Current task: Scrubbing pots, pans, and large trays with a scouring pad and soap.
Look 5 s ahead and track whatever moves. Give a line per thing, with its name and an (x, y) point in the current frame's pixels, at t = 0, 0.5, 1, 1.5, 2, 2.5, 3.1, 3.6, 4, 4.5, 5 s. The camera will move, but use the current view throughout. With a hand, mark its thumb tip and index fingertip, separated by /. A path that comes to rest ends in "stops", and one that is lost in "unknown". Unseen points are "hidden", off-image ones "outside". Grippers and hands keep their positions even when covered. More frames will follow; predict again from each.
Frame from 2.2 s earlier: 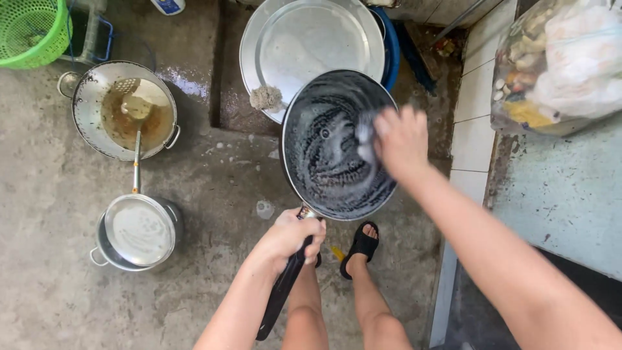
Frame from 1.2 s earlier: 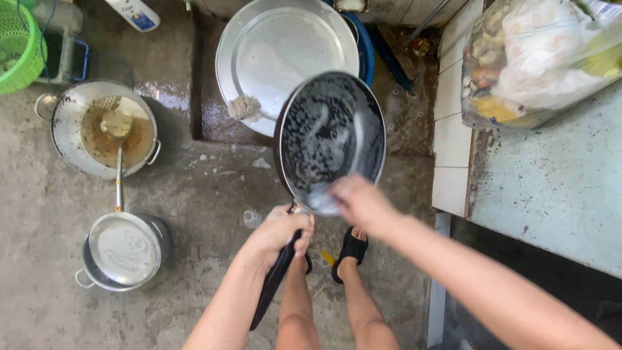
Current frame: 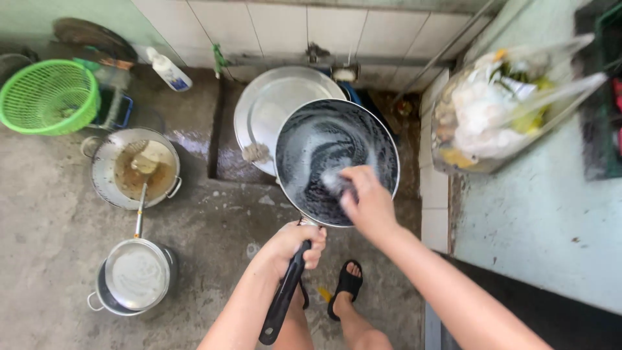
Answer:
black frying pan: (335, 165) (344, 164) (271, 79) (164, 117) (130, 113) (174, 146) (191, 108) (184, 114) (203, 46) (200, 57) (200, 59)
grey steel wool scouring pad: (335, 182) (349, 76) (333, 106) (301, 149) (258, 139) (288, 138) (276, 157) (339, 172) (316, 193) (342, 206) (312, 158)
left hand: (321, 236)/(320, 235) (316, 244)/(316, 241) (318, 149)/(319, 156) (243, 119)/(261, 127) (229, 113)/(245, 113) (252, 135)/(261, 136) (271, 132)/(285, 130) (271, 135)/(282, 134) (263, 117)/(274, 112) (253, 111)/(260, 106) (253, 113)/(265, 111)
right hand: (348, 194)/(346, 176) (358, 93)/(356, 61) (349, 112)/(348, 82) (313, 152)/(300, 137) (272, 156)/(251, 122) (301, 143)/(304, 128) (293, 166)/(288, 145) (332, 167)/(323, 158) (302, 159)/(291, 174) (327, 172)/(308, 193) (304, 134)/(287, 147)

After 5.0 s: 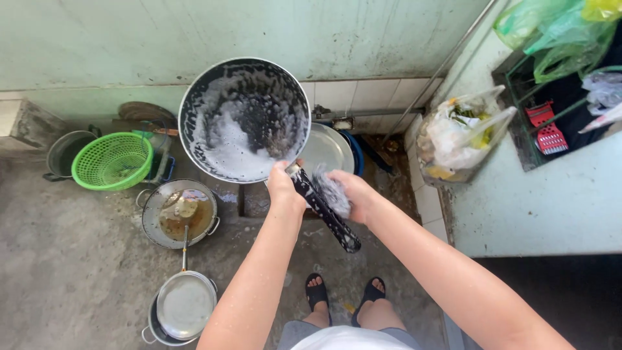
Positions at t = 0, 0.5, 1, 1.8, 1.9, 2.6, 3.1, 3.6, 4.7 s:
black frying pan: (246, 122) (225, 128) (131, 161) (145, 147) (146, 144) (150, 149) (174, 170) (194, 162) (260, 246)
grey steel wool scouring pad: (332, 192) (295, 190) (264, 187) (207, 181) (213, 180) (246, 184) (269, 177) (306, 188) (328, 264)
left hand: (283, 160)/(292, 158) (258, 166)/(268, 169) (182, 178)/(201, 178) (201, 167)/(195, 172) (208, 166)/(207, 169) (229, 154)/(238, 155) (255, 152)/(266, 150) (258, 161)/(266, 172) (289, 253)/(293, 258)
right hand: (326, 175)/(313, 185) (280, 171)/(273, 180) (217, 231)/(218, 197) (220, 213)/(216, 199) (225, 215)/(216, 195) (248, 220)/(245, 194) (282, 193)/(255, 162) (287, 184)/(279, 178) (318, 267)/(325, 258)

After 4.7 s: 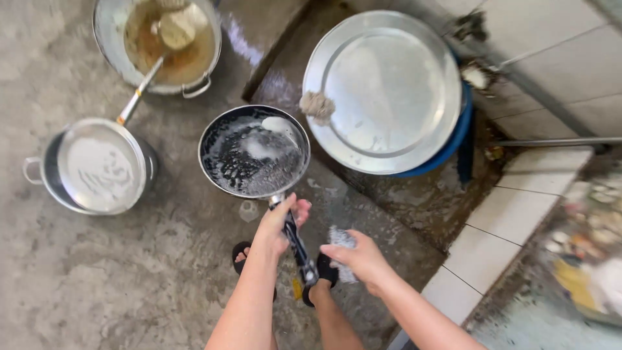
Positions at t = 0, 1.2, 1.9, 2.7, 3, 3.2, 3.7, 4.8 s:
black frying pan: (256, 155) (295, 203) (291, 196) (296, 219) (297, 213) (297, 220) (298, 223) (299, 211)
grey steel wool scouring pad: (341, 251) (313, 212) (313, 192) (300, 236) (299, 203) (292, 224) (279, 238) (283, 241)
left hand: (291, 192)/(291, 202) (274, 235)/(266, 237) (270, 232)/(263, 236) (273, 260)/(265, 255) (273, 254)/(263, 249) (272, 263)/(261, 252) (273, 261)/(260, 252) (269, 249)/(257, 237)
right hand: (327, 248)/(338, 236) (317, 227)/(312, 224) (316, 204)/(311, 195) (303, 244)/(302, 237) (299, 211)/(299, 204) (292, 226)/(290, 224) (285, 240)/(282, 230) (284, 243)/(283, 239)

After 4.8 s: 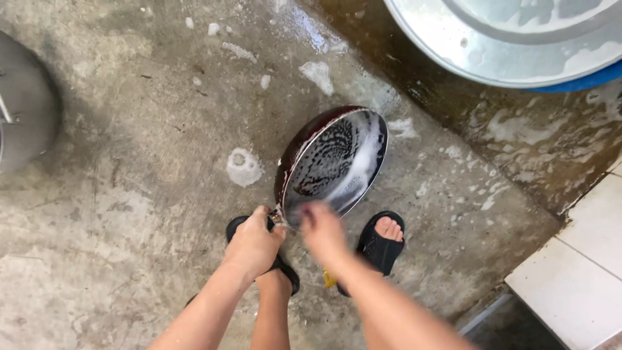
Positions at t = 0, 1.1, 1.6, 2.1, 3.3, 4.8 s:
black frying pan: (331, 165) (341, 147) (304, 159) (300, 151) (297, 155) (266, 143)
grey steel wool scouring pad: (305, 213) (343, 185) (322, 194) (294, 198) (333, 133) (276, 156)
left hand: (281, 230)/(263, 209) (294, 183)/(300, 201) (242, 155)/(236, 165) (283, 204)/(288, 221) (249, 194)/(250, 207) (292, 159)/(260, 150)
right hand: (306, 216)/(304, 209) (355, 197)/(352, 197) (322, 210)/(317, 204) (299, 212)/(296, 202) (324, 157)/(318, 148) (386, 137)/(381, 113)

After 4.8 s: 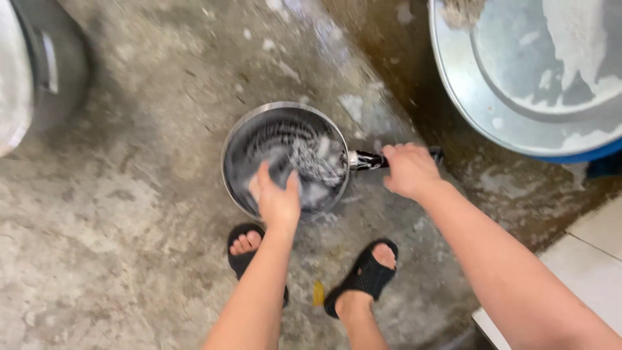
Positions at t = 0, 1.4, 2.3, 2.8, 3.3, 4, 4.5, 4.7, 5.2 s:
black frying pan: (287, 160) outside outside outside outside stops
grey steel wool scouring pad: (279, 170) (2, 52) outside outside outside outside outside outside outside
left hand: (295, 175)/(264, 162) (133, 107)/(97, 71) outside outside outside outside (213, 22)/(213, 37) (237, 4)/(214, 2) (229, 6)/(223, 5)
right hand: (385, 169)/(383, 147) (362, 208)/(385, 189) outside outside outside outside outside outside (428, 14)/(450, 8)

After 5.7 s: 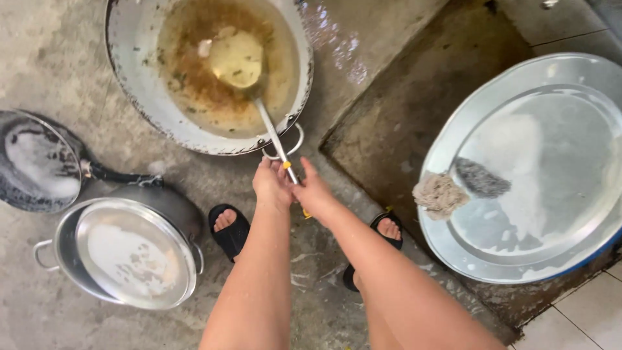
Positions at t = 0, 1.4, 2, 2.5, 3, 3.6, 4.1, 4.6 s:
metal ladle with yellow-trimmed handle: (267, 122) (342, 145) (352, 152) (350, 136) (363, 128) (393, 128) (414, 147) (411, 168)
dirty two-handled metal wok: (210, 63) (326, 97) (331, 89) (342, 90) (351, 89) (347, 86) (362, 59) (355, 54)
left hand: (266, 159)/(275, 159) (296, 187)/(310, 198) (290, 177)/(300, 187) (288, 172)/(295, 181) (293, 170)/(298, 180) (289, 174)/(295, 178) (279, 148)/(282, 151) (276, 137)/(281, 143)
right hand: (291, 188)/(304, 158) (373, 205)/(377, 173) (380, 200)/(379, 170) (369, 192)/(373, 169) (369, 195)/(369, 159) (444, 178)/(422, 145) (493, 185)/(460, 155) (472, 216)/(450, 181)

